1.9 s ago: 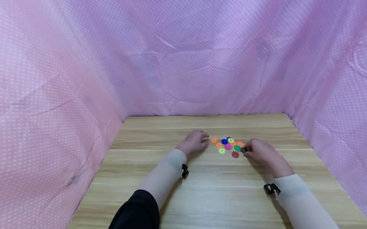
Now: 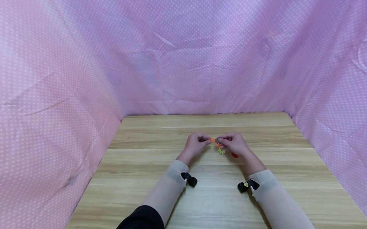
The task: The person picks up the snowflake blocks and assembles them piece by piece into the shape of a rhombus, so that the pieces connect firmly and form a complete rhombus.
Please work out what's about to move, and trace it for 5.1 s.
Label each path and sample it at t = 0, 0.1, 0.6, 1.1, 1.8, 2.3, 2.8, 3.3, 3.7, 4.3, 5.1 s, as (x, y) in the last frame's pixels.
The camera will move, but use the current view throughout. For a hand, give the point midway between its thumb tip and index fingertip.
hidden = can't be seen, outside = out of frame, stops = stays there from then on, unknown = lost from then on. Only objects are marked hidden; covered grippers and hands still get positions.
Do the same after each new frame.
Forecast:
magenta snowflake block: hidden hidden hidden hidden hidden hidden (227, 145) (226, 144) (222, 141) (218, 142) (217, 141)
right hand: (218, 140) (218, 141) (217, 142) (216, 144) (219, 141) (225, 144) (226, 146) (226, 145) (223, 142) (219, 142) (218, 143)

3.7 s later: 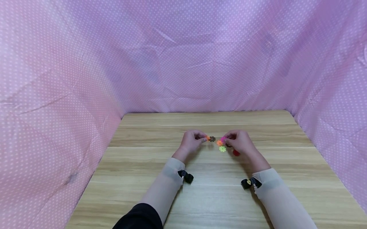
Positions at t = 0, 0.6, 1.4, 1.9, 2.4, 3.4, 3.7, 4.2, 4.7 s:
right hand: (224, 141) (220, 140) (218, 141) (217, 141) (219, 149) (221, 148) (222, 148) (224, 150) (224, 151)

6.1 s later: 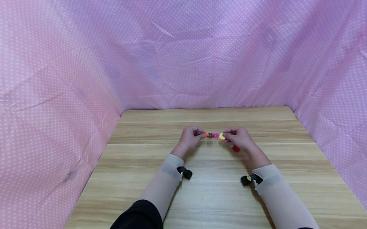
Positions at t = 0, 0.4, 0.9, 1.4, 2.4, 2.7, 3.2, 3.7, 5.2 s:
orange snowflake block: (207, 134) (207, 135) (208, 136) (208, 136) (205, 149) (203, 150) (200, 149) (200, 149) (202, 152)
gray-brown snowflake block: (210, 135) (211, 136) (212, 137) (212, 137) (209, 146) (207, 147) (204, 145) (204, 146) (206, 148)
magenta snowflake block: (216, 135) (216, 136) (216, 137) (216, 137) (212, 143) (210, 143) stops
yellow snowflake block: (222, 136) (222, 136) (221, 137) (222, 138) (216, 141) stops
dark brown snowflake block: hidden hidden hidden hidden hidden hidden (227, 141) (227, 141) (218, 139)
left hand: (205, 136) (205, 136) (206, 137) (207, 137) (213, 138) stops
right hand: (223, 135) (223, 136) (222, 137) (221, 136) (216, 139) (216, 138) (226, 141) (226, 142) (217, 142)

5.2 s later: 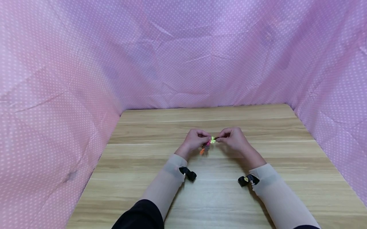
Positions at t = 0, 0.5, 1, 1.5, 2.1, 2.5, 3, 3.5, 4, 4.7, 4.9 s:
pinkish-red snowflake block: (235, 148) (235, 148) (235, 146) (235, 144) (225, 136) (224, 136) (222, 136) stops
bright green snowflake block: hidden hidden hidden hidden (235, 145) (235, 145) (235, 145) (235, 145) (234, 144) (232, 135) (229, 133)
right hand: (216, 140) (225, 140) (235, 147) (233, 146) (226, 135) (224, 135) (222, 135) (222, 134) (233, 145) (232, 137) (230, 133)

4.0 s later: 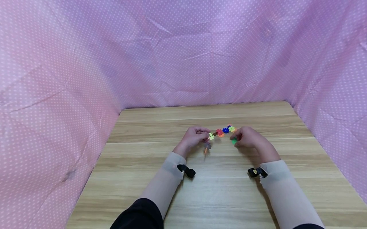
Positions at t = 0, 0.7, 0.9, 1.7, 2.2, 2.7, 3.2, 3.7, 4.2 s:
orange snowflake block: (206, 151) (206, 151) (205, 150) (205, 151) (207, 154) (206, 163) stops
gray-brown snowflake block: (208, 146) (207, 146) (207, 145) (208, 147) (209, 148) (207, 156) stops
magenta snowflake block: (209, 141) (209, 141) (209, 141) (209, 142) (209, 143) (207, 151) stops
yellow snowflake block: (211, 136) (211, 137) (211, 137) (212, 138) (212, 139) (207, 145) stops
dark brown snowflake block: (215, 134) (215, 134) (215, 134) (217, 135) (216, 136) (211, 141) stops
pinkish-red snowflake block: (219, 132) (219, 132) (220, 133) (221, 134) (220, 133) (215, 139) stops
bright green snowflake block: (234, 142) (231, 133) (228, 131) (225, 133) (224, 131) (218, 135) stops
right hand: (233, 143) (231, 135) (229, 131) (225, 133) (225, 132) (218, 135) (222, 139) (223, 140) (224, 131)

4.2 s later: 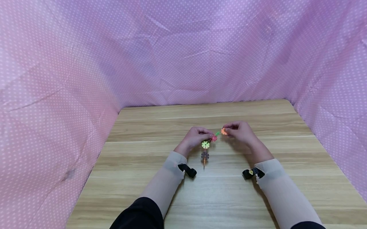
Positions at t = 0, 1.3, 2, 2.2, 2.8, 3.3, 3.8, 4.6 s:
orange snowflake block: (205, 162) (203, 162) (215, 176) (220, 175) (220, 172) (224, 169) (231, 161) (232, 163)
gray-brown snowflake block: (205, 156) (204, 155) (214, 168) (217, 169) (216, 165) (220, 163) (226, 158) (227, 160)
magenta snowflake block: (205, 151) (205, 150) (212, 162) (214, 164) (213, 161) (216, 158) (222, 154) (223, 155)
yellow snowflake block: (205, 145) (205, 145) (210, 156) (211, 158) (210, 155) (212, 152) (216, 150) (218, 152)
dark brown snowflake block: (209, 141) (209, 141) (212, 151) (213, 152) (210, 149) (212, 147) (215, 144) (217, 147)
pinkish-red snowflake block: (214, 139) (214, 139) (214, 146) (213, 147) (210, 144) (212, 142) (213, 139) (215, 141)
bright green snowflake block: (218, 134) (218, 135) (216, 142) (215, 142) (211, 139) stops
orange snowflake block: (224, 132) (222, 133) (219, 138) (216, 137) (213, 134) (212, 132) stops
teal green snowflake block: hidden hidden hidden hidden (236, 133) (230, 133) (217, 131) (215, 133)
left hand: (213, 136) (213, 136) (216, 135) (215, 135) (210, 132) stops
right hand: (224, 130) (222, 131) (218, 134) (220, 131) (235, 134) (231, 133) (218, 134) (216, 134)

